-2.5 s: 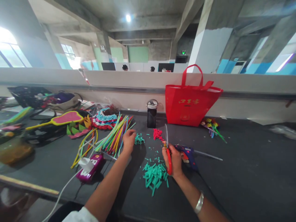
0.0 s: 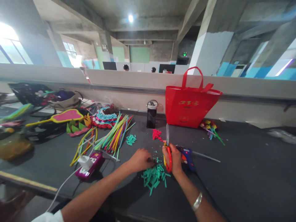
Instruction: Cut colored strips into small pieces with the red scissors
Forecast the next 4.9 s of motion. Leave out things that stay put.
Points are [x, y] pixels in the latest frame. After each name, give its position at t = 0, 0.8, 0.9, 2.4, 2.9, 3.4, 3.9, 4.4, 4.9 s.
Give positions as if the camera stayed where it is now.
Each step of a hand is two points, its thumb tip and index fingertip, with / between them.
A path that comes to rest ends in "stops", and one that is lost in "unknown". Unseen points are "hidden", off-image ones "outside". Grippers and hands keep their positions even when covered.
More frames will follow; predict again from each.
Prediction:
red-handled scissors: [168, 149] [165, 151] [162, 153] [164, 152] [157, 155] [158, 155] [158, 155] [158, 156] [166, 151]
left hand: [151, 163]/[152, 165] [154, 141]/[153, 139] [153, 141]/[152, 137] [154, 144]/[153, 145] [152, 142]/[152, 143] [153, 143]/[153, 144] [153, 143]/[153, 144] [154, 144]/[153, 145] [155, 146]/[155, 146]
right hand: [165, 147]/[164, 142] [162, 149]/[161, 140] [161, 151]/[160, 141] [162, 150]/[163, 141] [158, 155]/[156, 145] [158, 155]/[155, 145] [158, 155]/[156, 145] [158, 156]/[155, 146] [160, 149]/[162, 143]

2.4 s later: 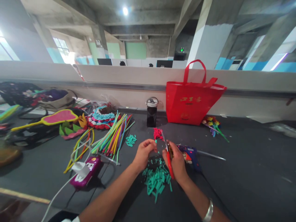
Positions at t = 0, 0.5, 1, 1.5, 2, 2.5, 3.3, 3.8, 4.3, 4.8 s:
red-handled scissors: [167, 153] [160, 157] [161, 156] [161, 156] [161, 157] [170, 153] [172, 151] [165, 154] [160, 157] [161, 156]
short teal strip piece: [156, 142] [154, 140] [154, 141] [155, 142] [155, 143] [158, 144] [162, 151] [155, 140] stops
left hand: [157, 145]/[156, 146] [155, 143]/[155, 144] [156, 144]/[155, 145] [156, 144]/[156, 145] [157, 145]/[156, 147] [158, 147]/[158, 148] [160, 152]/[161, 153] [156, 144]/[155, 145] stops
right hand: [165, 151]/[166, 142] [161, 156]/[158, 146] [162, 156]/[158, 146] [162, 157]/[159, 146] [162, 157]/[158, 147] [164, 150]/[165, 144] [166, 149]/[167, 141] [162, 152]/[163, 143] [161, 156]/[159, 145] [162, 156]/[159, 146]

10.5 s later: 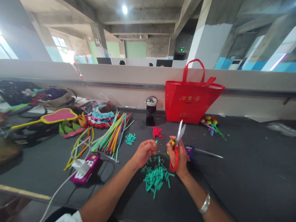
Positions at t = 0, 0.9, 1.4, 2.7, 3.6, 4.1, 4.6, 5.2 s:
red-handled scissors: hidden [160, 154] [160, 153] [162, 148] [169, 148] [172, 146] [171, 147] [161, 151]
short teal strip piece: [156, 142] [153, 140] [154, 141] [151, 140] [154, 140] [161, 147] [161, 149] [152, 138]
left hand: [156, 146]/[155, 147] [154, 142]/[154, 144] [155, 143]/[154, 145] [151, 141]/[150, 143] [153, 143]/[152, 145] [160, 148]/[160, 151] [161, 152]/[161, 152] [153, 140]/[152, 141]

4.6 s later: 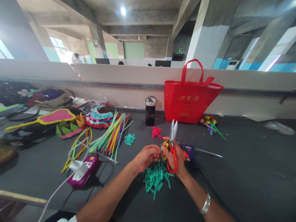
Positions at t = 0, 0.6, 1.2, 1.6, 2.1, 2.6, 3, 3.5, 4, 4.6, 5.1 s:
red-handled scissors: [171, 147] [161, 151] [159, 153] [159, 153] [160, 154] [164, 150] [167, 147] [170, 146] [169, 147] [171, 146] [172, 146]
short teal strip piece: [161, 149] [152, 137] [153, 139] [153, 140] [153, 140] [153, 138] hidden hidden hidden hidden hidden
left hand: [161, 151]/[161, 152] [152, 140]/[152, 141] [153, 141]/[153, 142] [153, 141]/[153, 142] [154, 142]/[153, 143] [152, 141]/[152, 142] [135, 136]/[135, 133] [152, 154]/[154, 154] [163, 169]/[167, 171] [163, 149]/[161, 151] [163, 152]/[162, 153]
right hand: [164, 146]/[165, 140] [161, 152]/[160, 143] [160, 153]/[157, 144] [160, 153]/[157, 145] [160, 154]/[157, 146] [162, 149]/[161, 144] [165, 147]/[164, 143] [167, 145]/[166, 142] [167, 145]/[167, 140] stops

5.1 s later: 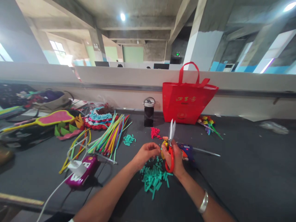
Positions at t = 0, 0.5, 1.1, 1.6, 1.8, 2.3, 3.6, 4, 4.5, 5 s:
red-handled scissors: [170, 146] [166, 149] [157, 153] [157, 153] [159, 152] [168, 148] [163, 150] [157, 155] stops
short teal strip piece: [160, 147] [151, 137] [151, 137] [151, 138] [150, 137] [158, 145] [152, 138] stops
left hand: [161, 151]/[160, 152] [151, 140]/[151, 143] [152, 140]/[151, 142] [151, 140]/[151, 142] [151, 140]/[151, 143] [158, 148]/[157, 150] [152, 141]/[151, 143] stops
right hand: [165, 145]/[164, 139] [159, 148]/[160, 139] [157, 152]/[155, 144] [158, 153]/[155, 144] [159, 151]/[156, 145] [160, 147]/[162, 139] [160, 149]/[160, 141] [158, 155]/[156, 145] stops

